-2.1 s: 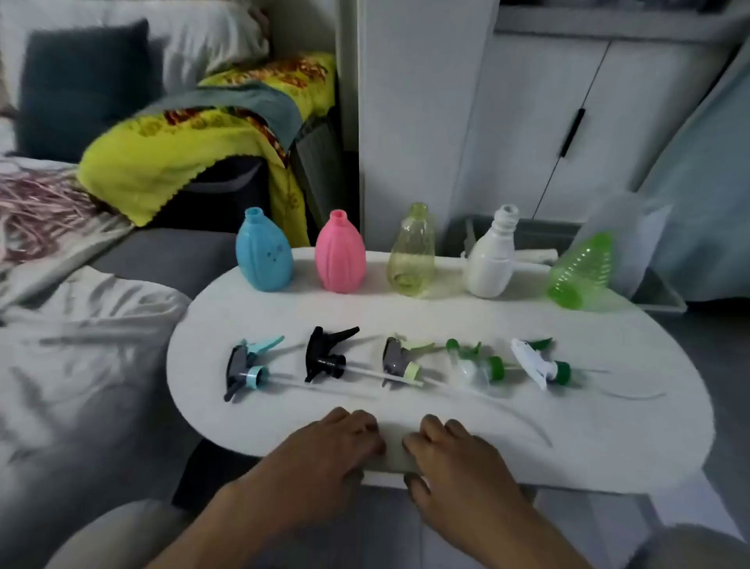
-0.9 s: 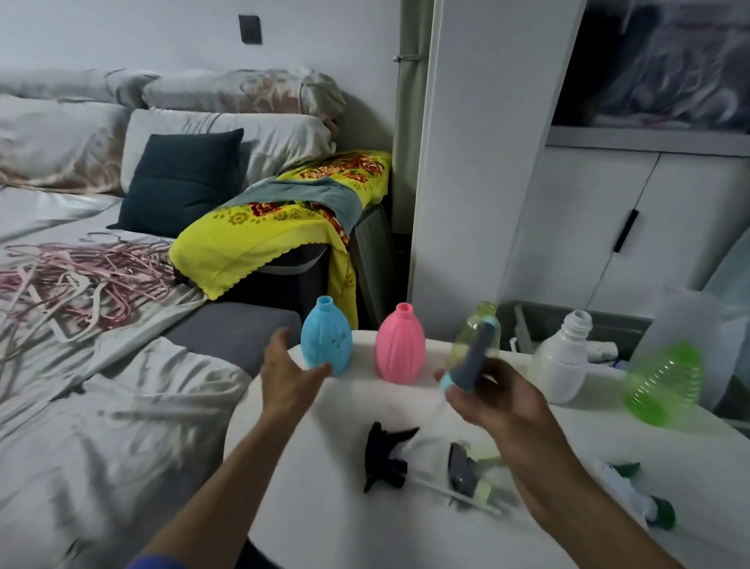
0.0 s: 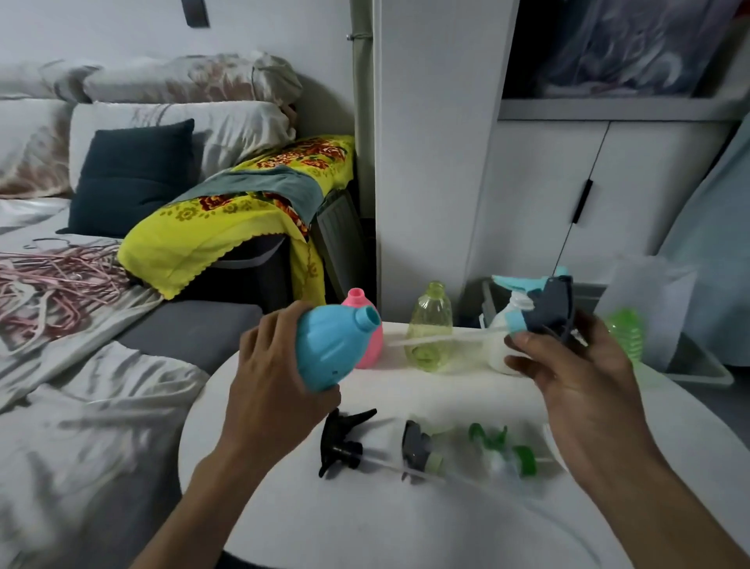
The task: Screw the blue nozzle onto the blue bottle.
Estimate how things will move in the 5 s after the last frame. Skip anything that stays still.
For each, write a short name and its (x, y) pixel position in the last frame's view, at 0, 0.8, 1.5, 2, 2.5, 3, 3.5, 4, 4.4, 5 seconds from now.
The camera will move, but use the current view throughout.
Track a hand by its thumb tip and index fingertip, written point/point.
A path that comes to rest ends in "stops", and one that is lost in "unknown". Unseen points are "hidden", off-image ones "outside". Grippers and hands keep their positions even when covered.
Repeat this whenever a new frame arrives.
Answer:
blue plastic bottle: (332, 343) (360, 363) (383, 383) (383, 383) (378, 386) (376, 385) (436, 436) (438, 443) (472, 466) (471, 461)
blue and dark gray spray nozzle: (545, 310) (528, 321) (481, 357) (473, 357) (464, 389) (476, 442) (490, 306) (477, 310) (528, 330) (536, 330)
left hand: (336, 398)/(313, 315) (354, 417)/(344, 331) (371, 437)/(377, 345) (371, 438)/(374, 344) (362, 439)/(374, 343) (357, 434)/(378, 349) (443, 466)/(451, 391) (455, 465)/(461, 406) (469, 470)/(478, 427) (492, 495)/(483, 412)
right hand: (520, 340)/(539, 302) (490, 360)/(523, 296) (450, 400)/(467, 322) (432, 402)/(467, 312) (434, 410)/(432, 381) (435, 401)/(439, 401) (490, 348)/(460, 340) (481, 347)/(455, 340) (492, 336)/(506, 381) (485, 342)/(519, 382)

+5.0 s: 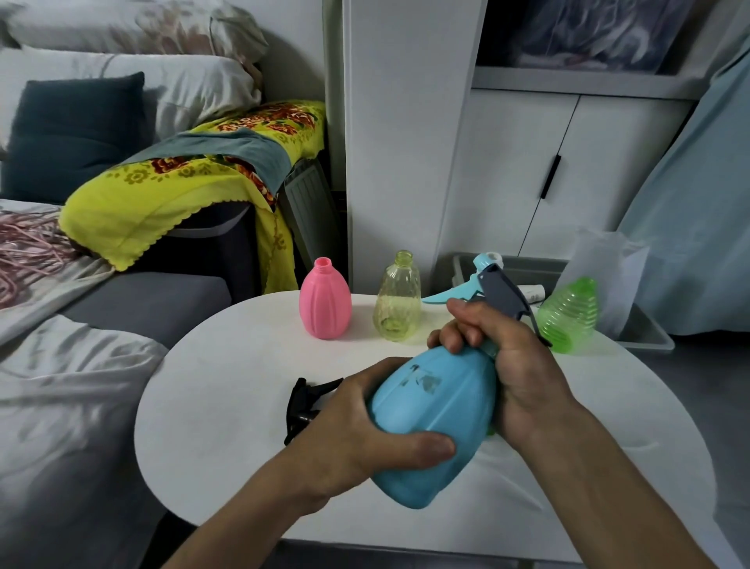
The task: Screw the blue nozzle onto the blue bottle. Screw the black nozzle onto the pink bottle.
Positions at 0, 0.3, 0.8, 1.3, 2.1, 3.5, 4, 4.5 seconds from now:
blue plastic bottle: (431, 420) (434, 400) (412, 391) (411, 365) (422, 375) (249, 300) stops
blue and dark gray spray nozzle: (498, 292) (502, 301) (508, 300) (517, 298) (523, 297) (250, 242) (242, 238) (242, 238)
black spray nozzle: (304, 405) (304, 405) (304, 405) (304, 405) (304, 405) (304, 405) (297, 403) (403, 299)
left hand: (449, 451)/(445, 374) (459, 461)/(429, 357) (401, 352)/(408, 347) (415, 368)/(391, 326) (400, 359)/(413, 350) (274, 322)/(232, 283) (268, 341)/(220, 311) (318, 301)/(290, 267)
right hand: (448, 304)/(479, 343) (443, 307)/(471, 337) (449, 296)/(472, 334) (465, 285)/(487, 325) (474, 284)/(496, 325) (353, 398)/(356, 368) (310, 412)/(321, 395) (394, 321)/(395, 316)

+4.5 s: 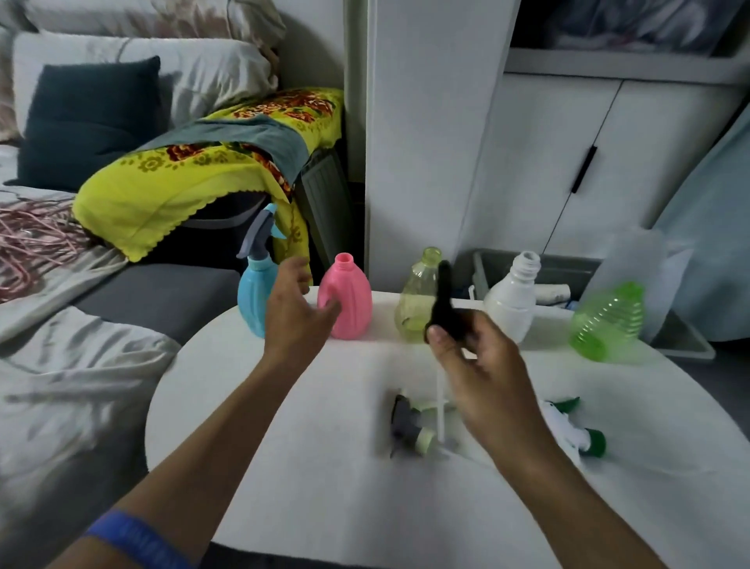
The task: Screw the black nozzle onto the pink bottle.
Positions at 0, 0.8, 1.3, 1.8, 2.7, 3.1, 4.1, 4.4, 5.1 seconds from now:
pink plastic bottle: (345, 299) (333, 296) (371, 328) (388, 337) (394, 359) (399, 356) (376, 340) (389, 345) (394, 357)
black spray nozzle: (445, 307) (616, 250) (586, 249) (476, 295) (487, 335) (502, 320) (475, 391) (490, 392) (492, 319)
left hand: (339, 300)/(309, 263) (359, 341)/(311, 276) (387, 384)/(359, 290) (394, 397)/(376, 295) (394, 418)/(391, 313) (402, 414)/(393, 307) (360, 385)/(384, 293) (379, 394)/(395, 301) (396, 416)/(397, 308)
right hand: (427, 328)/(428, 321) (582, 259)/(554, 247) (544, 268)/(524, 244) (457, 335)/(483, 262) (465, 362)/(469, 322) (457, 345)/(482, 280) (460, 367)/(473, 400) (469, 340)/(461, 372) (479, 339)/(473, 359)

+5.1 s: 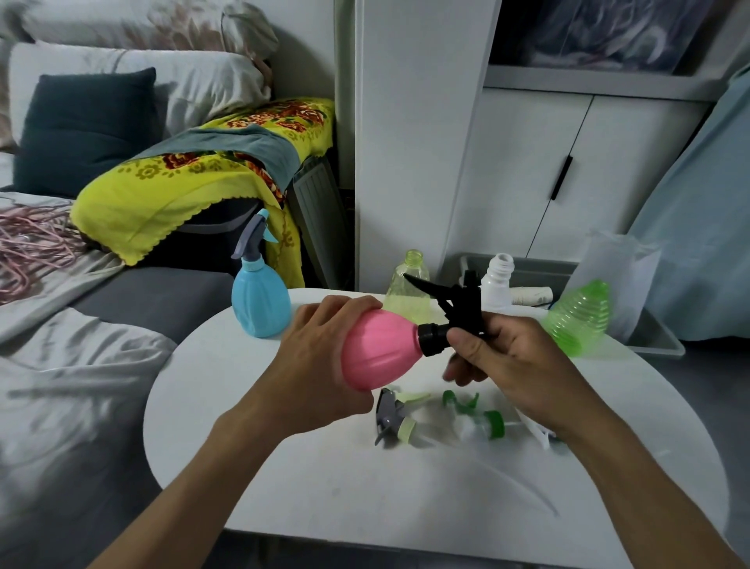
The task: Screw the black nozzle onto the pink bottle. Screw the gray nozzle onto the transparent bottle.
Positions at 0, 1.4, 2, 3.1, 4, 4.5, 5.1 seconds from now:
pink plastic bottle: (375, 348) (430, 340) (457, 389) (456, 405) (346, 304) (341, 300) (341, 300)
black spray nozzle: (457, 310) (537, 287) (536, 283) (517, 292) (339, 249) stops
gray and pale green spray nozzle: (391, 417) (391, 417) (391, 417) (391, 417) (391, 417) (391, 412) (543, 283)
left hand: (377, 402)/(378, 304) (442, 405)/(411, 295) (470, 469)/(454, 341) (466, 451)/(452, 343) (361, 318)/(326, 271) (339, 322)/(314, 295) (438, 299)/(403, 261)
right hand: (448, 329)/(445, 348) (498, 284)/(490, 300) (487, 306)/(519, 341) (457, 311)/(488, 343) (438, 334)/(441, 334) (393, 410)/(399, 397) (522, 307)/(528, 299)

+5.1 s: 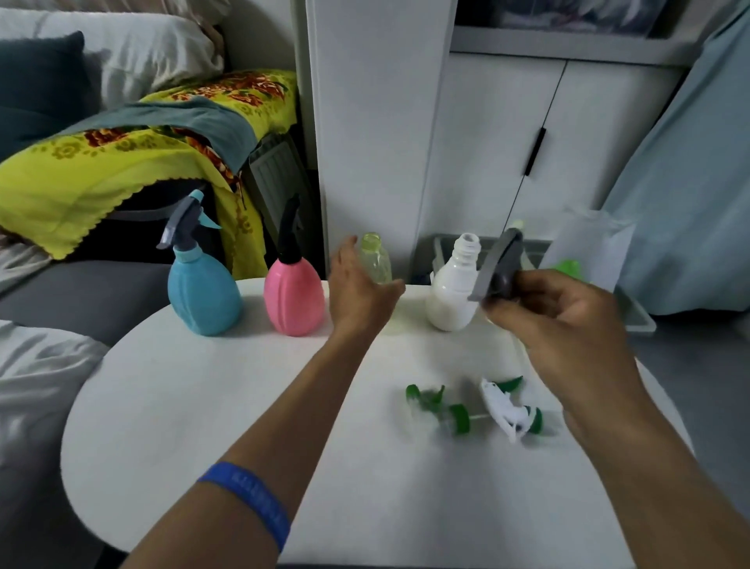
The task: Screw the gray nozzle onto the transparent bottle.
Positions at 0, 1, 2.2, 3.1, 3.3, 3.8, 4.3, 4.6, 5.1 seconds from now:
transparent yellowish bottle: (375, 270) (265, 337) (281, 343) (275, 390) (271, 412) (271, 402) (285, 388) (289, 381) (304, 379)
gray and pale green spray nozzle: (502, 265) (576, 220) (404, 293) (382, 373) (376, 390) (383, 394) (397, 387) (404, 384) (417, 383)
left hand: (398, 286)/(359, 245) (283, 372)/(270, 301) (314, 380)/(299, 303) (312, 425)/(321, 341) (311, 448)/(326, 356) (319, 432)/(329, 342) (316, 421)/(326, 337) (317, 411)/(324, 330) (355, 408)/(340, 327)
right hand: (479, 294)/(485, 284) (560, 227)/(547, 223) (387, 324)/(417, 278) (354, 390)/(354, 360) (355, 408)/(352, 383) (349, 392)/(351, 338) (362, 375)/(371, 330) (370, 390)/(376, 325) (390, 341)/(395, 325)

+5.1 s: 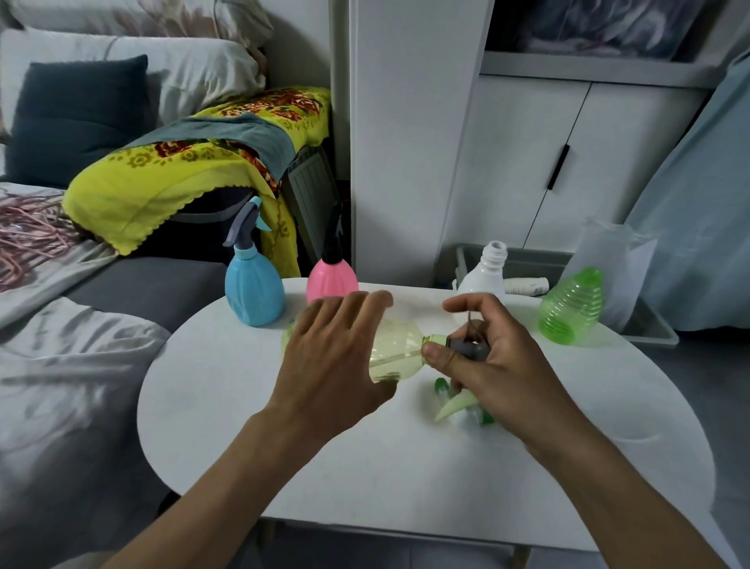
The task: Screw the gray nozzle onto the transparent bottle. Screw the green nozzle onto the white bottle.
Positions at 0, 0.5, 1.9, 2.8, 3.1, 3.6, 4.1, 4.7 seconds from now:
transparent yellowish bottle: (370, 350) (418, 388) (453, 397) (397, 290) (400, 289) (408, 287) stops
gray and pale green spray nozzle: (466, 352) (494, 266) (518, 295) (409, 221) (412, 221) (419, 220) stops
white plastic bottle: (483, 279) (483, 279) (483, 279) (483, 279) (483, 279) (483, 279) (480, 272) (527, 272)
left hand: (398, 387)/(387, 317) (464, 405)/(443, 360) (489, 434)/(460, 363) (378, 298)/(361, 270) (383, 304)/(364, 272) (397, 312)/(383, 281) (414, 326)/(407, 296) (470, 381)/(437, 286)
right hand: (436, 326)/(438, 314) (470, 302)/(457, 302) (454, 315)/(467, 340) (390, 287)/(412, 260) (395, 288)/(413, 257) (483, 291)/(512, 278) (477, 271)/(490, 261) (492, 280)/(510, 260)

